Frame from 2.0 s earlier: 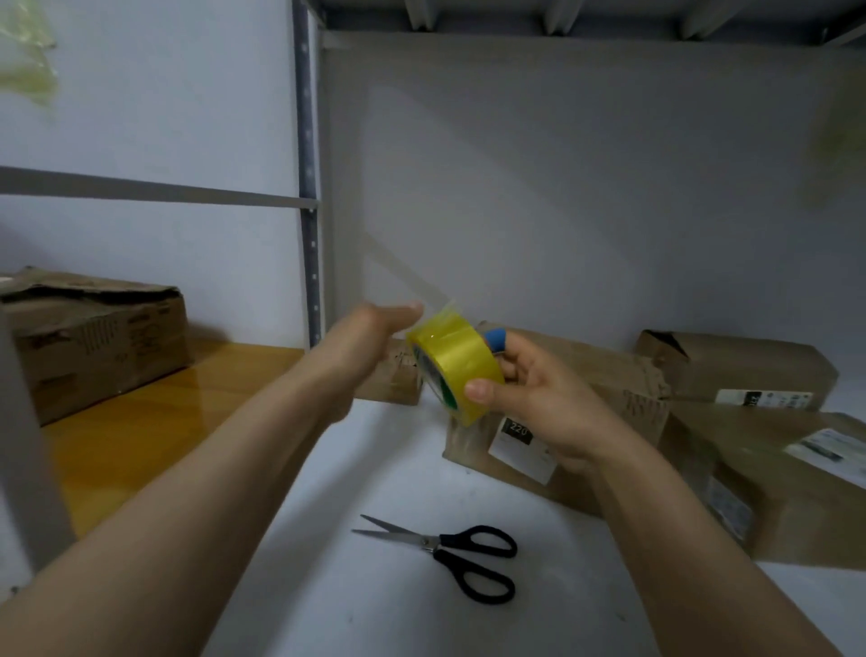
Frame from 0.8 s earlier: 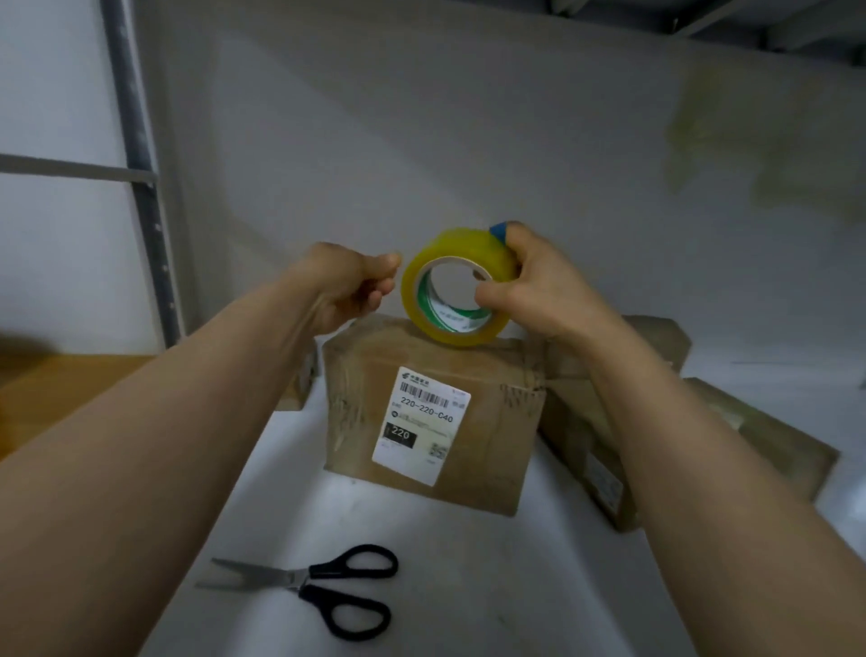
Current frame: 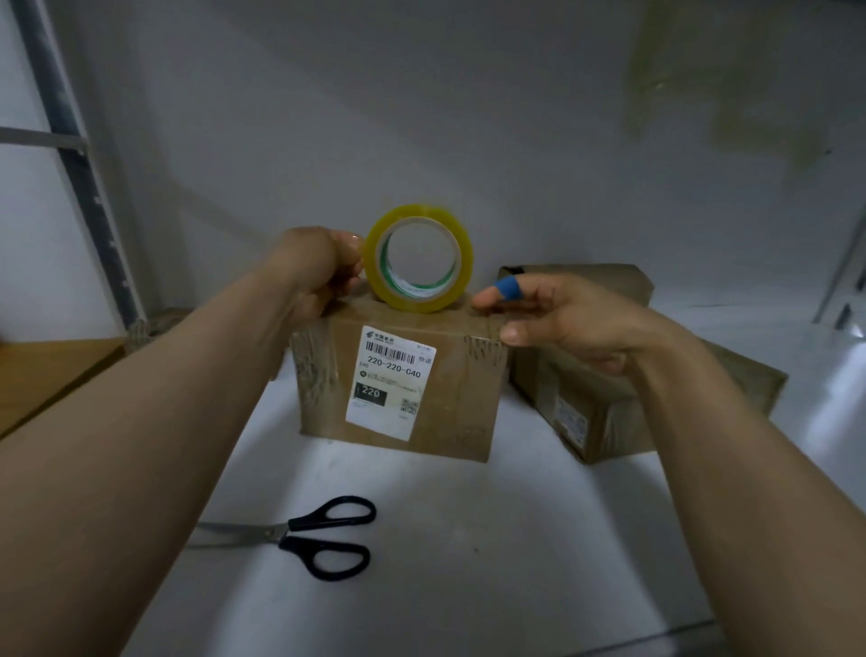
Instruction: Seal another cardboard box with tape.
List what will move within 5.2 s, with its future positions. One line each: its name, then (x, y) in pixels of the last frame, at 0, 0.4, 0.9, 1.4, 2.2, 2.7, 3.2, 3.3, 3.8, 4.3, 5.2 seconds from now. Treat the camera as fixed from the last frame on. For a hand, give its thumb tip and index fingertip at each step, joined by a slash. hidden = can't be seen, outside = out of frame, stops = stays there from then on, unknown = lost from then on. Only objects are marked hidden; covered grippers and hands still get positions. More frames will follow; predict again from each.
yellow tape roll: (418, 259) (422, 260) (439, 239) (482, 312) (517, 430) (520, 430) (520, 436) (517, 435) (512, 438) (503, 443) (500, 439)
left hand: (354, 263)/(364, 253) (363, 256)/(376, 250) (377, 217)/(384, 204) (466, 236)/(479, 232) (463, 267)/(472, 267) (468, 271)/(481, 271) (470, 279)/(479, 279) (469, 281)/(478, 280) (477, 290)/(481, 289) (451, 260)/(450, 243) (450, 363)/(474, 280)
right hand: (502, 337)/(480, 306) (501, 336)/(483, 306) (503, 315)/(490, 281) (489, 346)/(480, 323) (507, 366)/(501, 414) (514, 366)/(496, 398) (512, 374)/(503, 396) (511, 373)/(501, 397) (504, 378)/(483, 400) (488, 377)/(471, 415) (494, 382)/(475, 412)

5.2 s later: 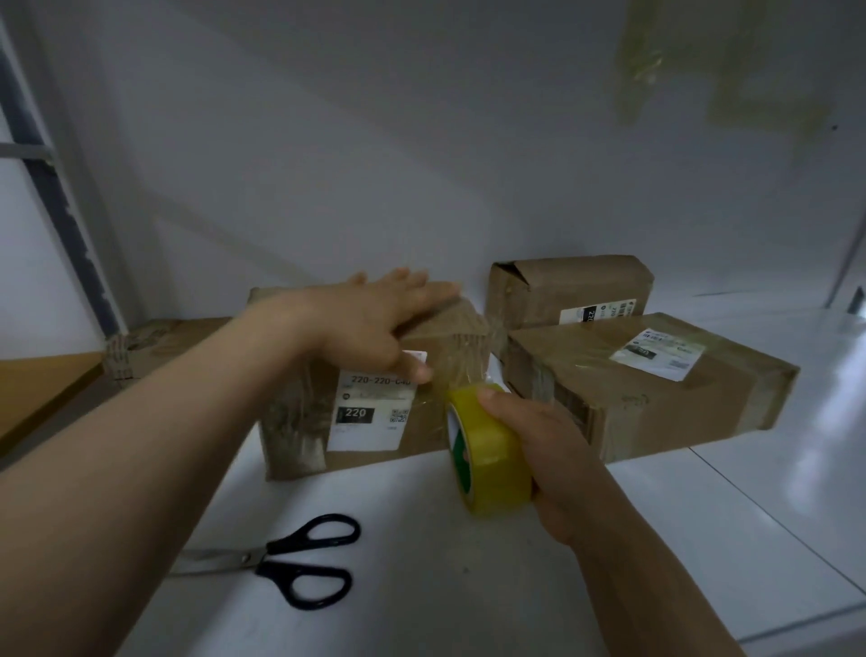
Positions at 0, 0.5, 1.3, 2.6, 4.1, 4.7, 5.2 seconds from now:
yellow tape roll: (489, 448) (473, 297) (429, 321) (423, 241) (465, 421) (391, 295) (411, 310)
cardboard box with white shipping label: (372, 383) (348, 431) (324, 429) (354, 394) (340, 401) (319, 412) (334, 399)
left hand: (434, 369)/(458, 279) (362, 280)/(368, 304) (399, 421)/(347, 285) (377, 298)/(410, 294) (402, 331)/(424, 275) (363, 370)/(372, 282) (396, 428)/(389, 329)
right hand: (480, 388)/(462, 420) (478, 268)/(449, 285) (418, 253)/(420, 283) (408, 179)/(396, 218) (460, 365)/(451, 390) (402, 256)/(379, 283) (414, 256)/(405, 291)

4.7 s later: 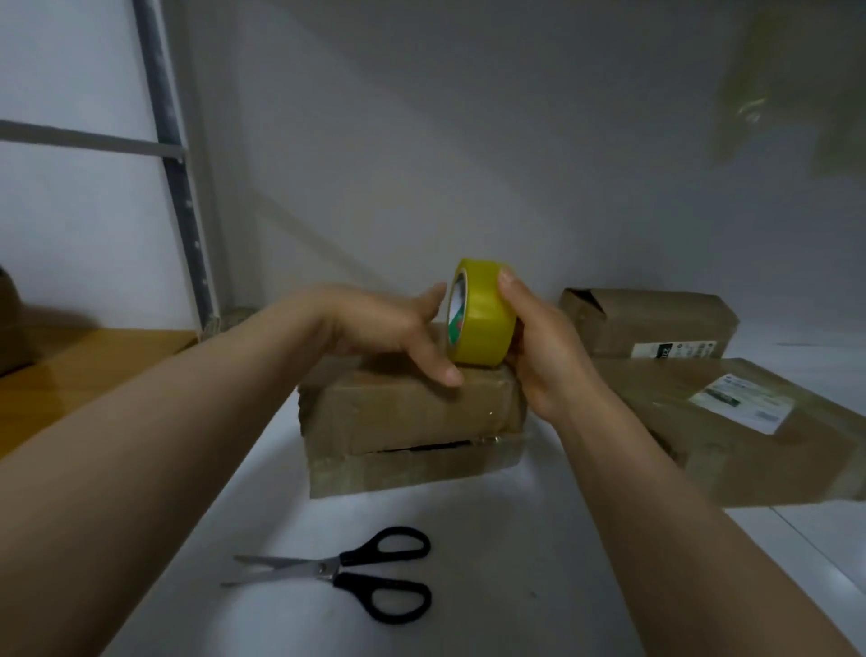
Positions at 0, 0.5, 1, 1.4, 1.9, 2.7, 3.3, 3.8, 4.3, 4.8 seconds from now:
yellow tape roll: (482, 313) (506, 330) (515, 329) (552, 386) stops
cardboard box with white shipping label: (411, 417) (415, 404) (409, 399) (406, 398) (407, 398) (409, 397) (412, 396) (416, 396) stops
left hand: (451, 382)/(459, 298) (471, 442)/(466, 343) (488, 452)/(471, 352) (474, 433)/(469, 348) (458, 401)/(481, 329) (468, 434)/(484, 371) (477, 427)/(488, 367) (479, 422)/(493, 367) (495, 445)/(503, 356) (499, 446)/(497, 366)
right hand: (498, 277)/(470, 300) (514, 279)/(504, 311) (529, 270)/(498, 311) (554, 343)/(538, 346) (504, 440)/(519, 406) (511, 400)/(523, 391) (498, 453)/(511, 446) (504, 448)/(503, 437) (513, 429)/(516, 429) (503, 435)/(505, 425)

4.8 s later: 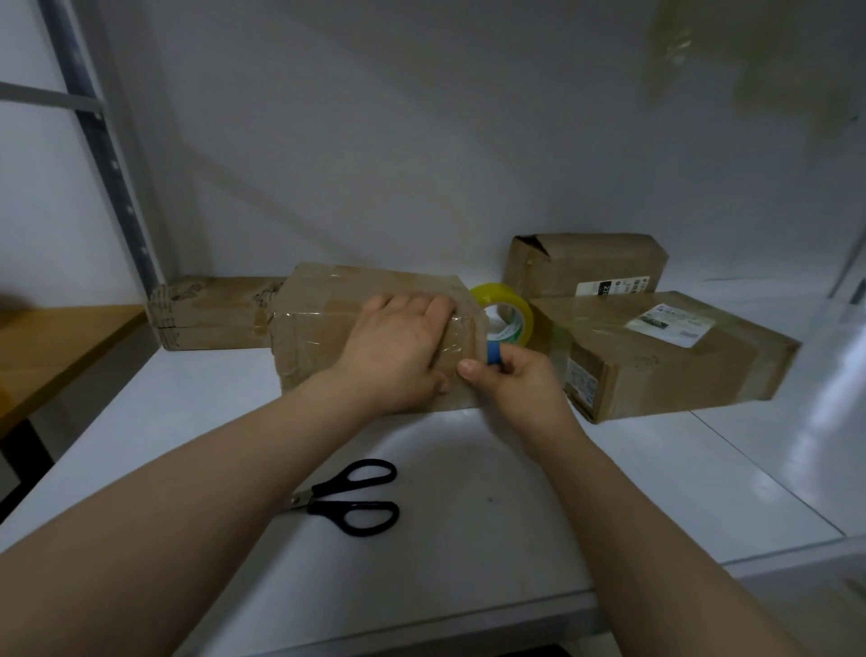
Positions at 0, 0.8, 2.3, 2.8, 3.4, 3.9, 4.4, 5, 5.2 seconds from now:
yellow tape roll: (499, 317) (495, 320) (488, 275) (491, 264) (503, 374) (501, 403) (494, 411) (474, 407) (471, 399)
left hand: (455, 378)/(449, 306) (456, 334)/(444, 256) (464, 348)/(445, 280) (464, 347)/(446, 266) (460, 343)/(452, 284) (463, 342)/(452, 292) (433, 377)/(464, 295) (429, 361)/(446, 298) (438, 360)/(479, 294)
right hand: (459, 369)/(460, 360) (499, 332)/(505, 305) (487, 220)/(497, 261) (477, 179)/(482, 215) (497, 290)/(491, 302) (488, 326)/(474, 332) (488, 338)/(486, 350) (462, 342)/(454, 348) (466, 341)/(454, 352)

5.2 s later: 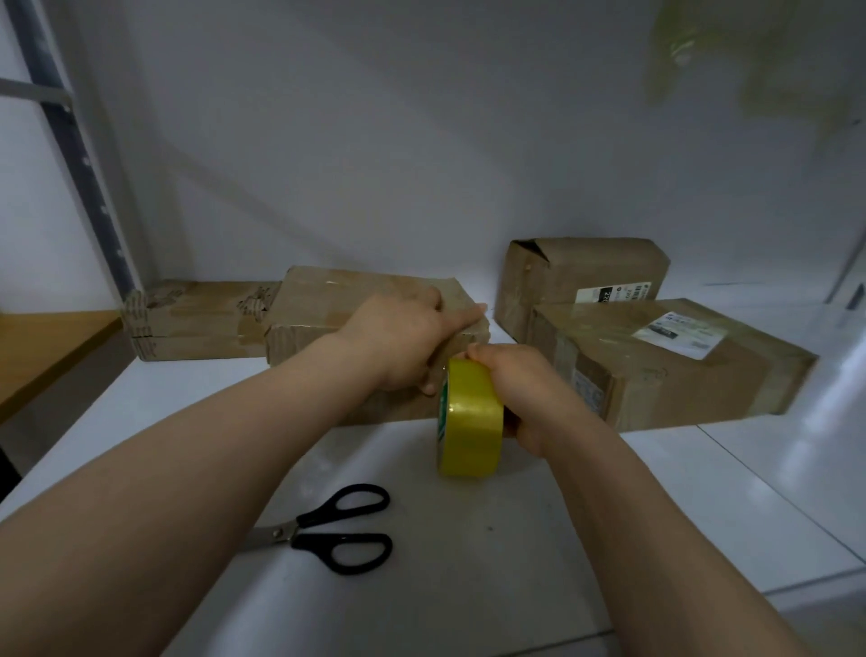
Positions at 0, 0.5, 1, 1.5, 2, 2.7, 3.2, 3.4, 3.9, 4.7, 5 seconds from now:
yellow tape roll: (470, 417) (470, 417) (481, 296) (474, 226) (473, 226) (482, 334) (482, 330) (480, 328) (485, 301) (461, 331) (461, 331)
cardboard box with white shipping label: (375, 345) (375, 345) (373, 322) (395, 318) (391, 323) (388, 326) (390, 326) (387, 322) (374, 319) stops
black-handled scissors: (303, 532) (303, 532) (303, 532) (303, 532) (303, 532) (303, 532) (303, 532) (303, 532) (303, 532) (359, 521) (519, 398)
left hand: (434, 373)/(477, 303) (423, 386)/(478, 300) (416, 300)/(428, 272) (408, 215)/(406, 191) (430, 262)/(421, 243) (432, 270)/(422, 260) (479, 267)/(472, 278) (460, 246)/(457, 234) (400, 296)/(427, 277) (433, 256)/(411, 283) (453, 250)/(430, 268)
right hand: (464, 354)/(451, 366) (459, 342)/(450, 366) (471, 270)/(500, 179) (456, 169)/(482, 161) (482, 176)/(496, 151) (485, 278)/(490, 262) (479, 265)/(485, 258) (473, 261)/(478, 250) (405, 321)/(399, 326) (384, 515)/(376, 488) (532, 424)/(477, 377)

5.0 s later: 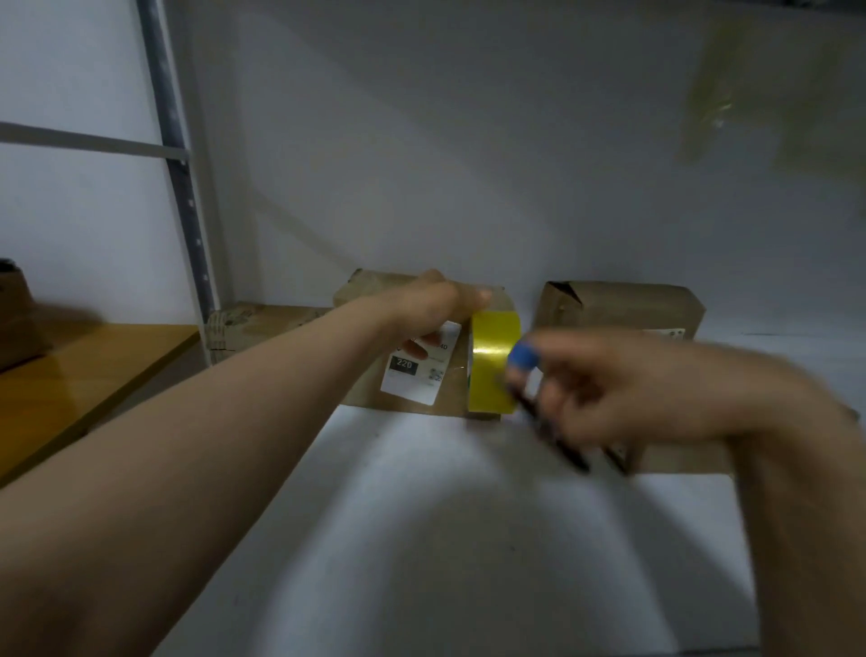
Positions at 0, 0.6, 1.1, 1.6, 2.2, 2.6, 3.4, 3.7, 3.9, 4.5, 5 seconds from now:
yellow tape roll: (494, 362) (507, 370) (476, 413) (473, 411) (472, 413) (466, 418) (393, 430) (382, 440) (382, 440) (379, 451) (366, 467)
black-handled scissors: (541, 423) (474, 283) (484, 274) (595, 352) (545, 350) (539, 366) (469, 454) (453, 469) stops
left hand: (491, 292)/(469, 305) (515, 316)/(507, 329) (496, 369)/(494, 372) (502, 364)/(495, 364) (501, 370)/(491, 369) (500, 376)/(491, 372) (453, 412)/(452, 402) (436, 411)/(443, 401) (434, 410)/(439, 411) (429, 432)/(437, 436) (415, 443)/(429, 449)
right hand: (552, 447)/(507, 402) (494, 308)/(483, 287) (496, 299)/(489, 278) (610, 376)/(600, 379) (566, 368)/(551, 366) (552, 400)/(539, 382) (478, 483)/(475, 453) (485, 288)/(488, 300) (483, 305)/(481, 305) (472, 356)/(488, 329) (444, 346)/(454, 293)

